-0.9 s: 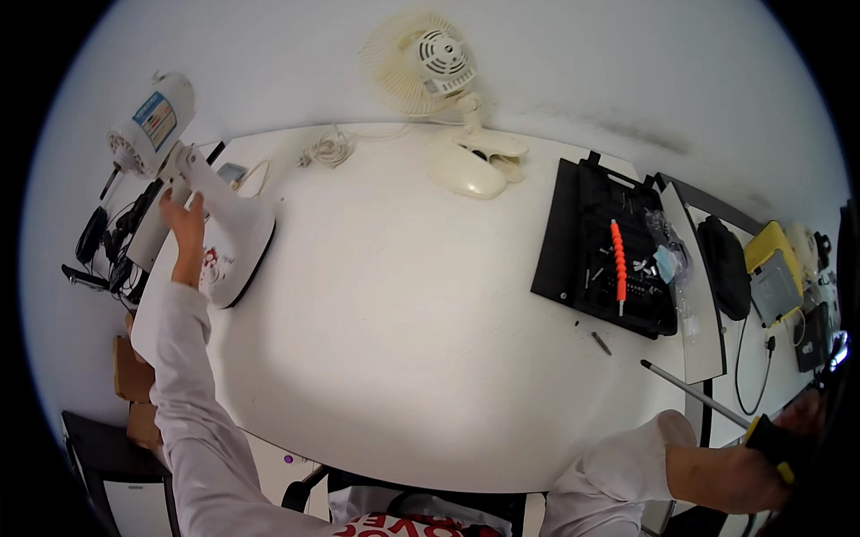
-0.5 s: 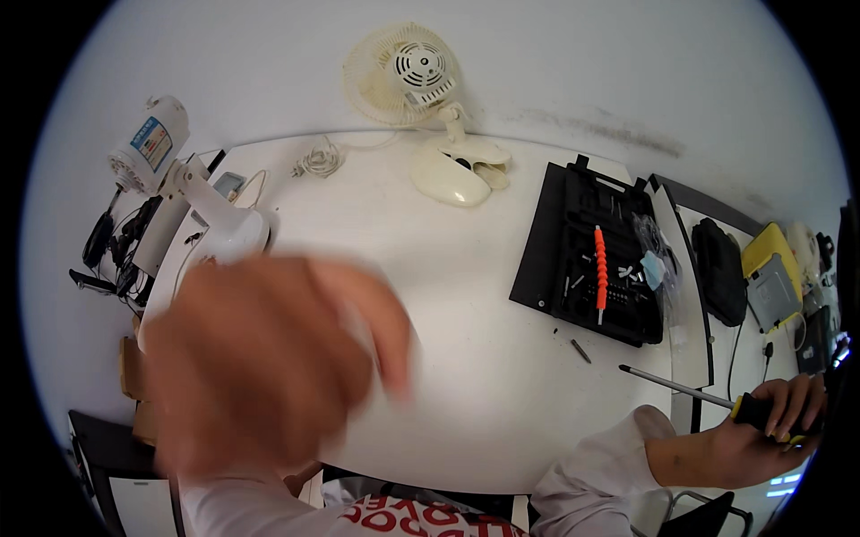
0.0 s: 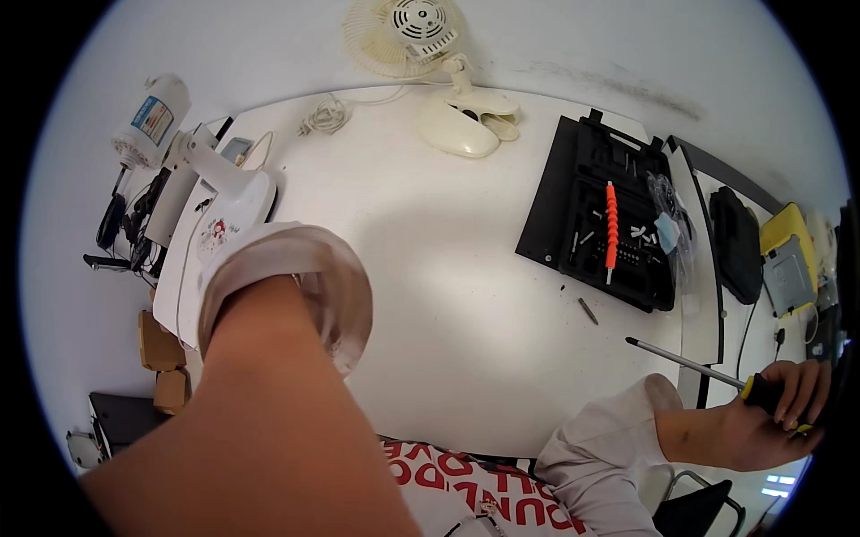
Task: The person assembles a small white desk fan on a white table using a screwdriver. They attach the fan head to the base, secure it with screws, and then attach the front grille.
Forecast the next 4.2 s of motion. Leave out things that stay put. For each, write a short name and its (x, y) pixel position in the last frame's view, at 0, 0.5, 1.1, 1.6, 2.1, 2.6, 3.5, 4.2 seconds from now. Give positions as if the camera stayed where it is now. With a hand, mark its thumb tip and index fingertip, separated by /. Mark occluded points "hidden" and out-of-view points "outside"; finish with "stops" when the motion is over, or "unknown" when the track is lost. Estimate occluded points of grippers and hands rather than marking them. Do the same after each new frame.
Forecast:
cream clip-on desk fan with grille: (433, 56) (433, 56) (435, 48) (390, 64) (354, 162) (353, 216) (369, 224) (389, 216)
black and yellow screwdriver: (746, 387) (740, 373) (740, 365) (737, 356) (740, 349) (741, 355) (720, 357) (412, 488)
left hand: outside/(352, 536) (439, 106)/(445, 125) (470, 64)/(466, 70) (431, 88)/(425, 93) (399, 224)/(385, 204) (419, 271)/(408, 259) (429, 278)/(417, 257) (433, 275)/(412, 244)

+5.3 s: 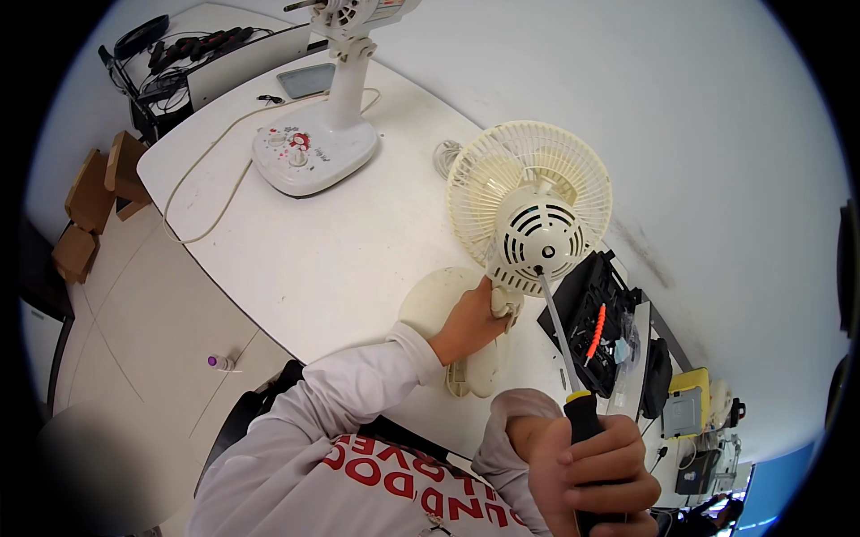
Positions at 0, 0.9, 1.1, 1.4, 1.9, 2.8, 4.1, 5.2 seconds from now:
cream clip-on desk fan with grille: (524, 258) (531, 253) (527, 250) (526, 245) (524, 249) (517, 250) (508, 246) (507, 243)
black and yellow screwdriver: (579, 397) (572, 374) (590, 370) (542, 341) (568, 361) (598, 379) (642, 397) hidden
left hand: (512, 317)/(502, 270) (513, 316)/(501, 283) (513, 313)/(501, 281) (512, 313)/(498, 287) (508, 318)/(476, 256) (503, 319)/(515, 266) (490, 322)/(473, 242) (488, 332)/(484, 254)
right hand: outside/(602, 534) outside/(620, 520) outside/(678, 491) (543, 520)/(635, 468) (572, 518)/(666, 475) (578, 442)/(600, 417) (660, 516)/(700, 479) unknown

